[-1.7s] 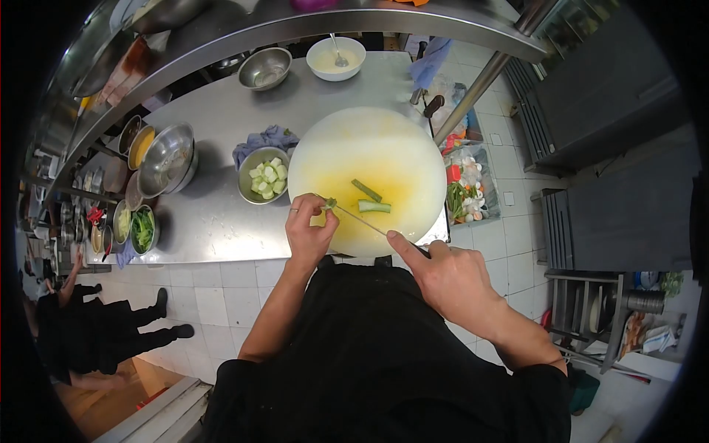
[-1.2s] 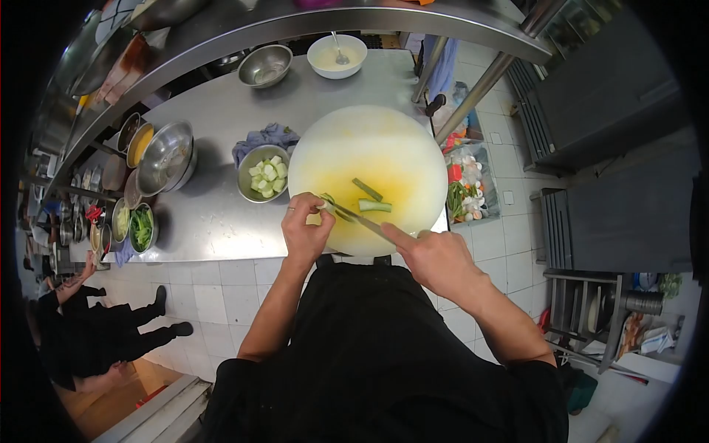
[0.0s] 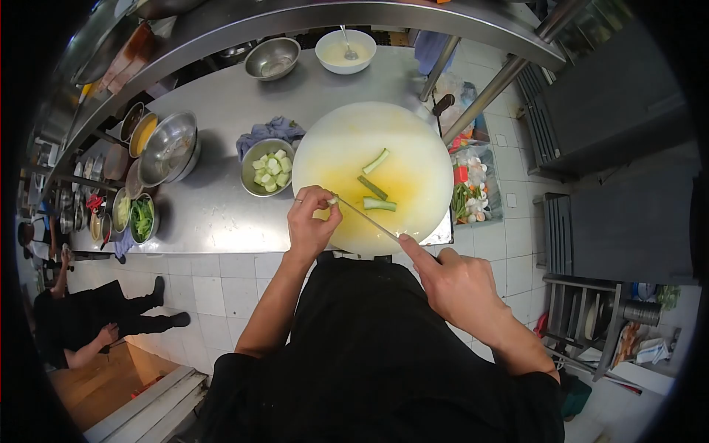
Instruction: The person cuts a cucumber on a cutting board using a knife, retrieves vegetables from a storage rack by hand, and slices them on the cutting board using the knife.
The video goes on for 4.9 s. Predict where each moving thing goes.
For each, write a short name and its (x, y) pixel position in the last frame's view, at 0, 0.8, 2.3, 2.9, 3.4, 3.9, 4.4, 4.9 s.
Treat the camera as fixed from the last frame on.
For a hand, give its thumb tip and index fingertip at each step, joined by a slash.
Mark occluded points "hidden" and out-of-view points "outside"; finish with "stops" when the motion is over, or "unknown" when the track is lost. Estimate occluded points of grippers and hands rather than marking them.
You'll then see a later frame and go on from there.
large kitchen knife with dark handle: (380, 228) (378, 231) (392, 223) (394, 224) (372, 230) (365, 205) (456, 175) (414, 185)
small peeled cucumber piece: (332, 202) (330, 201) (331, 203) (323, 209) (275, 167) hidden hidden hidden
left hand: (333, 205)/(330, 198) (329, 208)/(325, 199) (322, 212)/(316, 200) (329, 210)/(324, 201) (279, 170)/(275, 163) (282, 185)/(280, 171) (308, 219)/(303, 209) (281, 190)/(261, 169)
right hand: (428, 278)/(406, 237) (421, 261)/(401, 232) (424, 254)/(415, 225) (432, 258)/(422, 227) (404, 259)/(396, 232) (390, 226)/(387, 206) (475, 209)/(473, 184) (439, 224)/(436, 194)

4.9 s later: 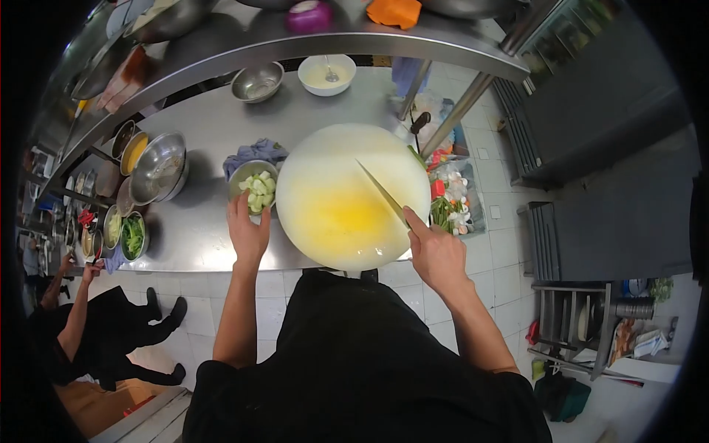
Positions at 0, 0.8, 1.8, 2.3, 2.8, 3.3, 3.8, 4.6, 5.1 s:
large kitchen knife with dark handle: (391, 202) (365, 197) (365, 197) (365, 197) (365, 197) (365, 197) hidden hidden hidden
left hand: (266, 209)/(247, 190) (306, 375)/(295, 376) (346, 381)/(342, 384) (398, 330)/(388, 331) (464, 250)/(457, 255) (487, 152)/(478, 155) (487, 103)/(483, 107) (467, 45)/(462, 47) (456, 25)/(452, 27)
right hand: (415, 237)/(411, 209) (425, 162)/(423, 150) (461, 284)/(465, 270) (518, 282)/(516, 277) (546, 241)/(543, 239) (551, 234)/(546, 235) (538, 147)/(536, 150) (500, 35)/(498, 38) outside

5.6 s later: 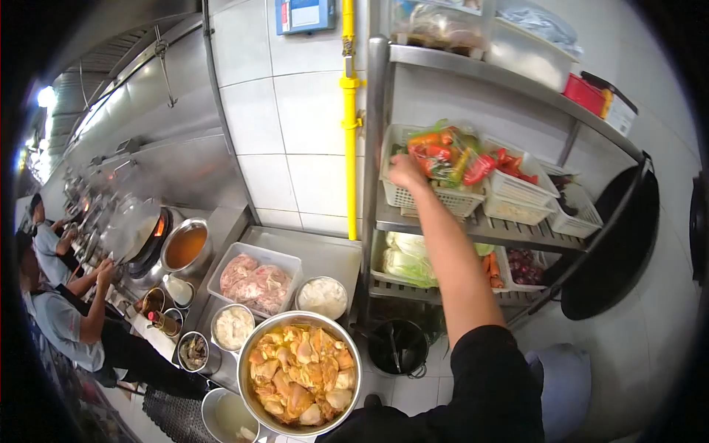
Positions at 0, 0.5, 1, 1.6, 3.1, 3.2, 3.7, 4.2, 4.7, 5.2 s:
plastic bag of bell peppers: (448, 155) (468, 137) (459, 152) (459, 152) hidden hidden hidden hidden hidden hidden
left hand: (289, 413)/(288, 417) (296, 411)/(297, 416) (300, 413)/(301, 418) (301, 422)/(303, 427) unknown
right hand: (394, 169)/(393, 163) (425, 151)/(423, 148) (391, 150)/(403, 146) (387, 177)/(389, 174) outside unknown

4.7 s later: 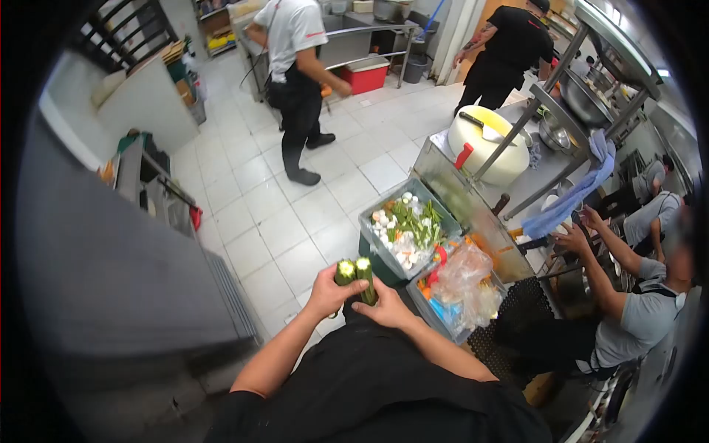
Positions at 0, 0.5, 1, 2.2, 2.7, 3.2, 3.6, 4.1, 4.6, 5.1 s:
large kitchen knife with dark handle: (484, 128) (484, 128) (484, 128) (494, 126) (486, 104) (477, 107) (478, 102) (480, 93) (480, 97) (475, 95)
long tapered cucumber with stem: (341, 284) (260, 264) (257, 195) (470, 86) (485, 129) stops
shorter blunt ridged cucumber: (366, 281) (376, 187) (354, 140) (510, 156) stops
left hand: (365, 284)/(361, 272) (276, 255)/(265, 259) (270, 186)/(258, 193) (462, 78)/(463, 78) (477, 113)/(486, 114) (477, 112)/(486, 112) (475, 110)/(487, 111) (482, 109)/(489, 110) (485, 110)/(492, 112) (472, 107)/(480, 110)
right hand: (353, 306)/(360, 275) (368, 195)/(374, 201) (351, 135)/(356, 147) (470, 117)/(486, 127) (468, 94)/(483, 103) (463, 100)/(475, 108) (462, 94)/(475, 102) (466, 87)/(480, 92) (466, 89)/(479, 97) (460, 88)/(473, 96)

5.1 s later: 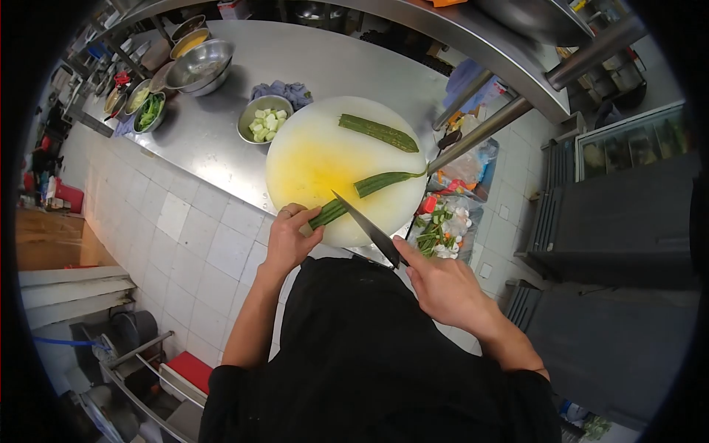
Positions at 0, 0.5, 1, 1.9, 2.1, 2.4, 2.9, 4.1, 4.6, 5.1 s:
large kitchen knife with dark handle: (377, 235) (358, 213) (380, 225) (377, 232) (382, 238) (389, 236) (383, 234) (391, 240) (374, 236) (374, 236)
left hand: (320, 228)/(317, 209) (319, 227)/(316, 205) (336, 213)/(333, 198) (336, 214)/(337, 202) (332, 214)/(334, 200) (340, 215)/(341, 203) (339, 216)/(339, 205) (335, 213)/(334, 205) (335, 214)/(335, 205) (325, 213)/(324, 204)
right hand: (411, 272)/(400, 239) (389, 236)/(378, 206) (416, 264)/(404, 230) (413, 259)/(397, 231) (415, 266)/(404, 239) (431, 281)/(416, 245) (426, 273)/(407, 238) (437, 292)/(418, 249) (408, 281)/(393, 244) (422, 289)/(406, 249)

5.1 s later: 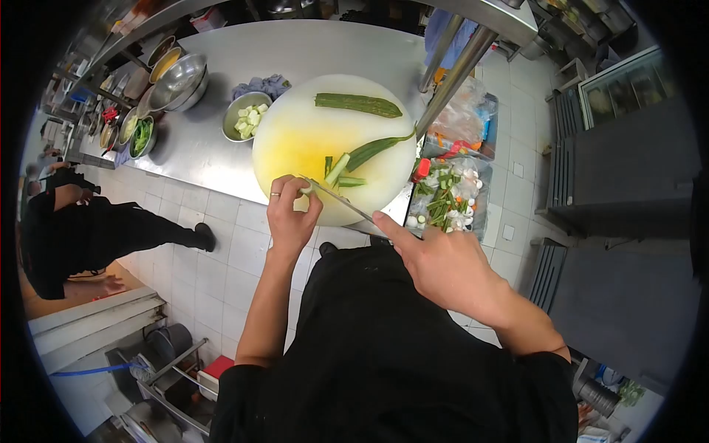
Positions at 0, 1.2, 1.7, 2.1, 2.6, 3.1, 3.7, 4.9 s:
large kitchen knife with dark handle: (352, 207) (343, 205) (334, 204) (330, 200) (340, 197) (334, 201) (348, 199) (355, 205)
right hand: (415, 257)/(389, 216) (411, 260)/(377, 215) (390, 251)/(360, 210) (386, 249)/(358, 208) (406, 249)/(375, 205) (395, 243)/(366, 204) (406, 244)/(376, 201) (409, 247)/(382, 205)

